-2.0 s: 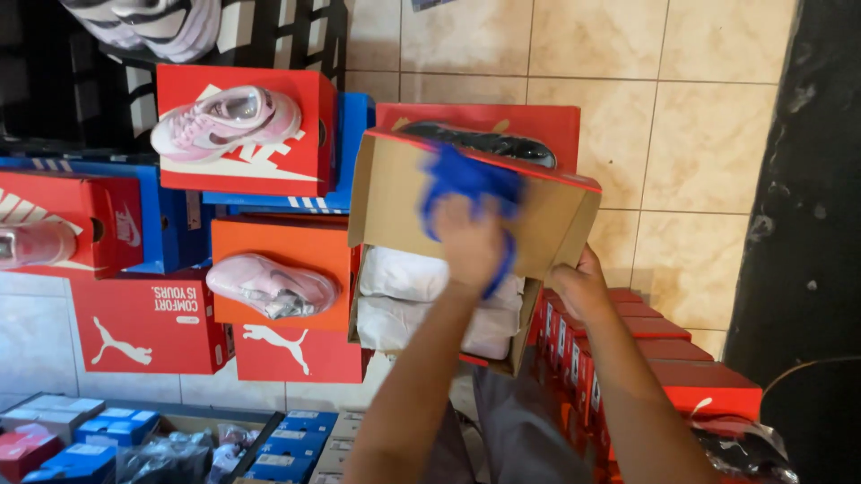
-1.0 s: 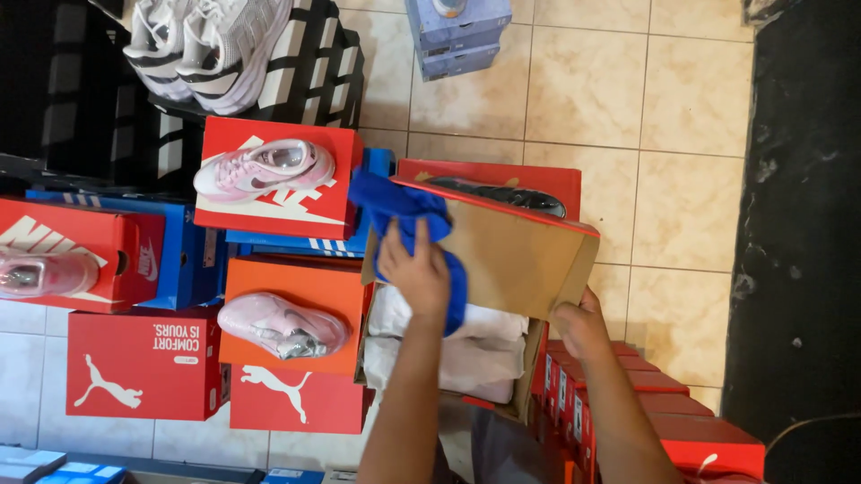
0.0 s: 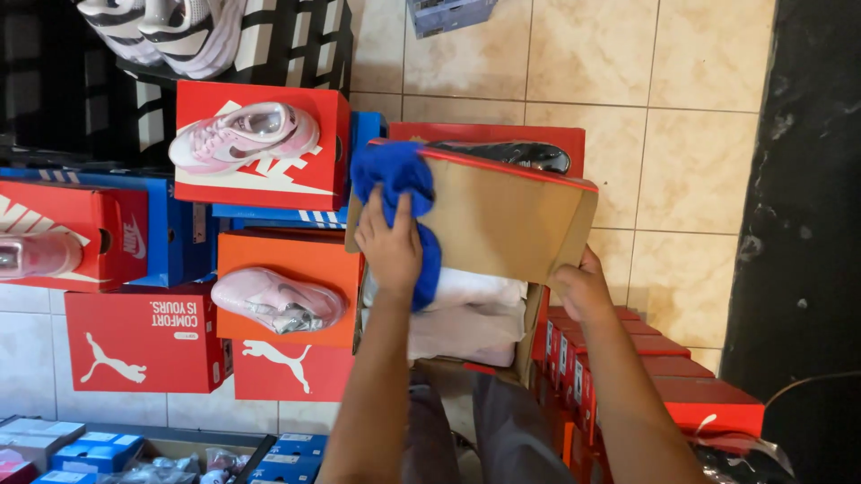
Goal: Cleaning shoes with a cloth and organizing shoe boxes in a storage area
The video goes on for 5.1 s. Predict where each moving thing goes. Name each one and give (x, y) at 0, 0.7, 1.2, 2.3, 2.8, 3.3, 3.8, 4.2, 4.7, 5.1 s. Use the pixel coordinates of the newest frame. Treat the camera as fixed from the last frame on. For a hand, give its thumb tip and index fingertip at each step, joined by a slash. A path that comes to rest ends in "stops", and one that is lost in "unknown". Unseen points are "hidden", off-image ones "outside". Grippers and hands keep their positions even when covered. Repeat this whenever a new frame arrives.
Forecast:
blue cloth: (397, 188) (378, 383) (535, 450) (544, 235) (561, 239) (590, 231) (668, 255) (663, 297) (525, 303) (444, 360)
red Puma shoe box: (464, 269) (465, 315) (620, 358) (600, 162) (622, 158) (631, 159) (636, 167) (657, 305) stops
left hand: (412, 213)/(410, 193) (384, 345)/(350, 305) (545, 398)/(521, 384) (536, 206)/(529, 206) (545, 233)/(525, 209) (576, 225)/(569, 207) (649, 253)/(655, 238) (634, 293)/(642, 284) (504, 318)/(508, 304) (339, 353)/(323, 348)
right hand: (556, 281)/(558, 245) (531, 330)/(528, 311) (729, 361)/(730, 335) (641, 142)/(642, 124) (636, 159)/(641, 137) (650, 168)/(659, 141) (644, 179)/(638, 162) (700, 205)/(695, 200) (531, 334)/(530, 309) (425, 345)/(434, 338)

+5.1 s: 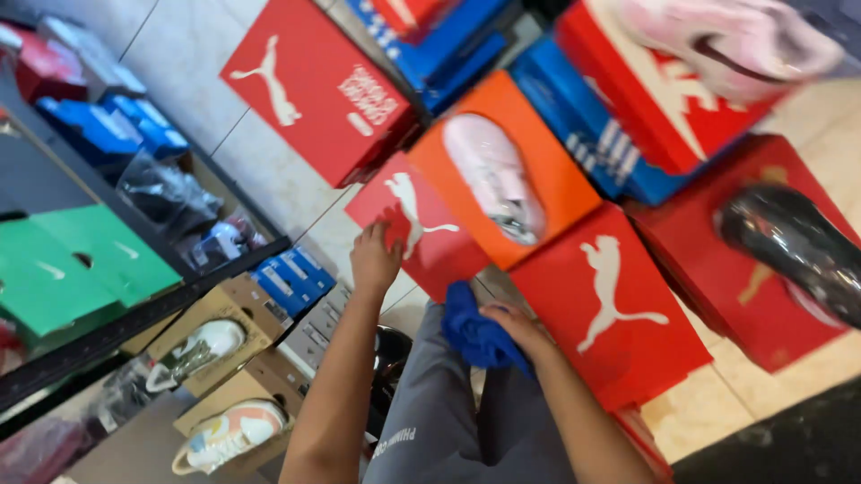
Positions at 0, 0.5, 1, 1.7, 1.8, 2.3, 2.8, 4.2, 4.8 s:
blue cloth: (478, 332) (459, 276) (443, 311) outside outside outside (632, 335) (628, 353) (613, 341)
red Puma shoe box: (421, 229) (413, 203) (377, 239) (637, 466) (663, 453) (669, 429) (650, 419) (645, 431) (636, 423)
left hand: (400, 243)/(389, 225) (389, 186)/(368, 174) (352, 228)/(329, 209) (549, 408)/(524, 359) (586, 387)/(564, 340) (586, 336)/(565, 318) (589, 325)/(573, 312) (593, 341)/(569, 319) (589, 339)/(568, 317)
right hand: (479, 307)/(480, 306) (443, 247)/(453, 262) (415, 271)/(440, 290) outside outside outside (585, 364)/(608, 332) (633, 366)/(648, 328) (621, 342)/(633, 302)

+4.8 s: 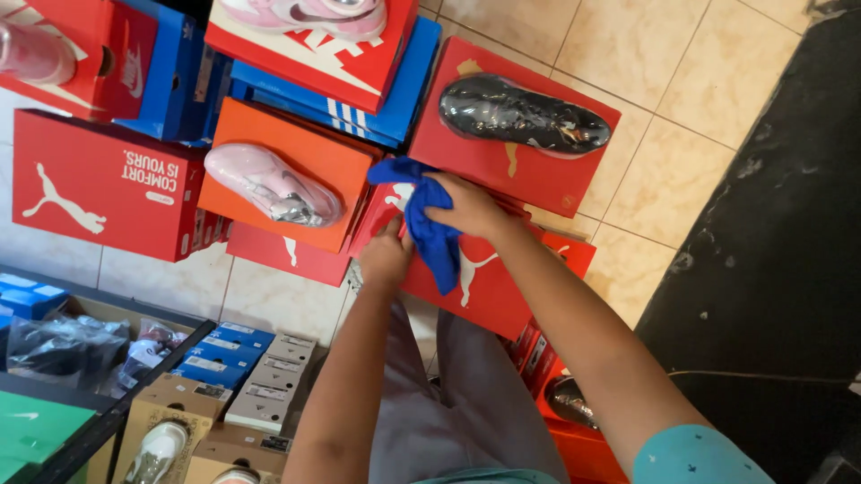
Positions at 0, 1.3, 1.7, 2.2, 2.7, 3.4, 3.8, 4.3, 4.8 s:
blue cloth: (426, 218) (446, 240) (486, 236) (447, 212) (499, 234) (518, 255) (525, 236) (499, 306) (496, 309)
red Puma shoe box: (474, 269) (485, 265) (475, 256) (486, 254) (484, 254) (468, 247) (473, 241) (481, 242) (485, 239)
left hand: (413, 227)/(401, 220) (409, 224)/(404, 217) (409, 220)/(404, 213) (381, 191)/(406, 193) (421, 210)/(412, 194) (431, 206)/(397, 202) (434, 202)/(400, 198) (435, 201)/(404, 198) (437, 201)/(407, 200)
right hand: (429, 215)/(425, 178) (427, 292)/(423, 253) (451, 263)/(466, 224) (413, 254)/(422, 212) (462, 261)/(481, 225) (540, 262)/(551, 255) (548, 235)/(566, 227) (503, 293)/(487, 286) (513, 296)/(496, 279)

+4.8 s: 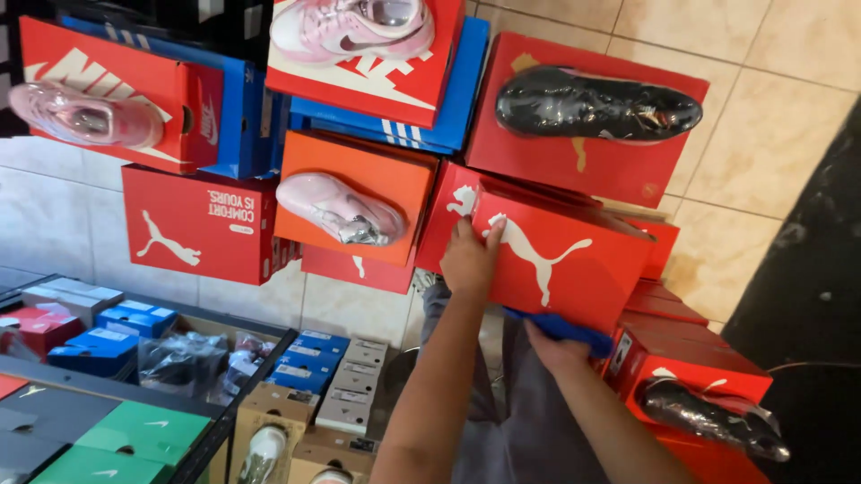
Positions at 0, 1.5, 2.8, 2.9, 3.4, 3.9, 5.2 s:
blue cloth: (565, 331) (544, 343) (446, 223) (448, 226) (433, 263) (557, 278) (537, 223)
red Puma shoe box: (554, 259) (561, 278) (539, 274) (541, 277) (543, 279) (542, 285) (535, 288)
left hand: (502, 223)/(469, 223) (536, 426)/(528, 365) (461, 232)/(456, 226) (465, 233)/(460, 225) (444, 299)/(441, 288) (487, 289)/(479, 269) (462, 282)/(445, 272)
right hand: (584, 316)/(563, 299) (532, 321)/(524, 314) (548, 286)/(579, 228) (548, 284)/(580, 229) (549, 289)/(581, 232) (566, 314)/(576, 261) (552, 246)/(552, 244)

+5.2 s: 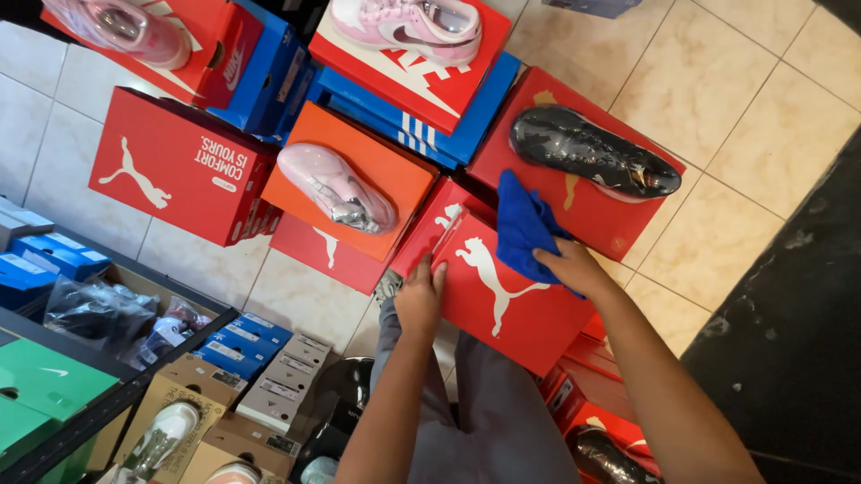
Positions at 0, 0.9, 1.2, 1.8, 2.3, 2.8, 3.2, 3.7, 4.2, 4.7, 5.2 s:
blue cloth: (526, 231) (493, 225) (565, 263) (606, 371) (674, 309) (544, 199) (568, 186) (554, 179) (552, 197) (577, 192) (579, 189)
red Puma shoe box: (509, 289) (513, 299) (507, 292) (519, 290) (563, 263) (557, 247) (553, 239) (545, 237) (537, 237) (542, 238) (534, 236)
left hand: (445, 268)/(430, 256) (448, 269)/(432, 259) (443, 267)/(427, 259) (444, 269)/(428, 267) (510, 155)/(511, 144) (484, 128)/(489, 127) (474, 119)/(476, 116) (467, 119)/(471, 118) (462, 120)/(467, 122) (452, 121)/(459, 125) (448, 120)/(455, 122)
right hand: (534, 254)/(534, 254) (501, 236)/(503, 231) (575, 278)/(575, 276) (628, 359)/(612, 354) (655, 326)/(676, 309) (453, 225)/(463, 211) (500, 196)/(540, 175) (489, 195)/(533, 159) (514, 207)/(570, 176) (530, 194)/(551, 178) (572, 197)/(574, 188)

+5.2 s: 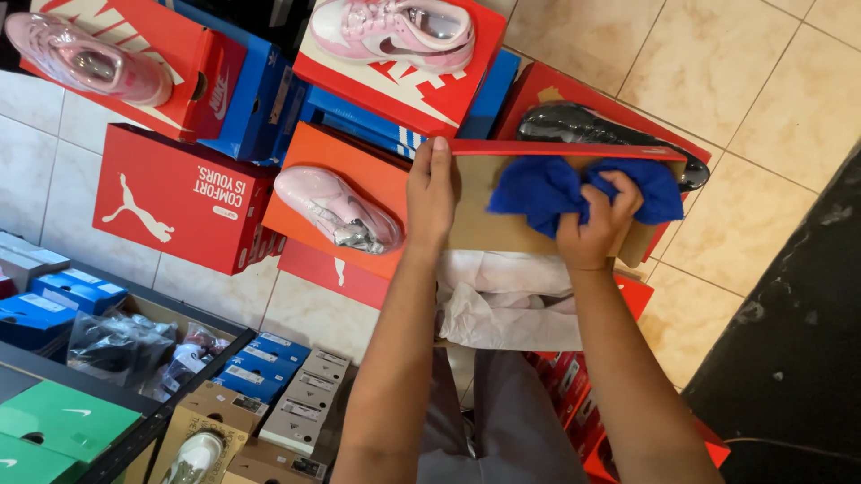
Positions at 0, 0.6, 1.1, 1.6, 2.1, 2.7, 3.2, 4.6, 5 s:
blue cloth: (581, 192) (594, 205) (569, 211) (529, 199) (506, 194) (546, 414) (588, 312) (699, 318) (677, 300)
red Puma shoe box: (538, 246) (545, 249) (545, 249) (548, 251) (553, 254) (549, 296) (517, 287) (663, 295) (649, 287)
left hand: (440, 139)/(448, 137) (439, 143)/(449, 141) (442, 148)/(448, 145) (438, 151)/(445, 147) (436, 153)/(443, 150) (412, 263)/(441, 245) (457, 292)/(443, 272) (625, 286)/(606, 278) (607, 284)/(592, 280)
right hand: (574, 200)/(575, 191) (574, 225)/(578, 213) (550, 235)/(549, 213) (511, 232)/(500, 210) (470, 230)/(461, 214) (608, 413)/(551, 385) (606, 302)/(601, 293) (708, 301)/(711, 299) (688, 289)/(700, 281)

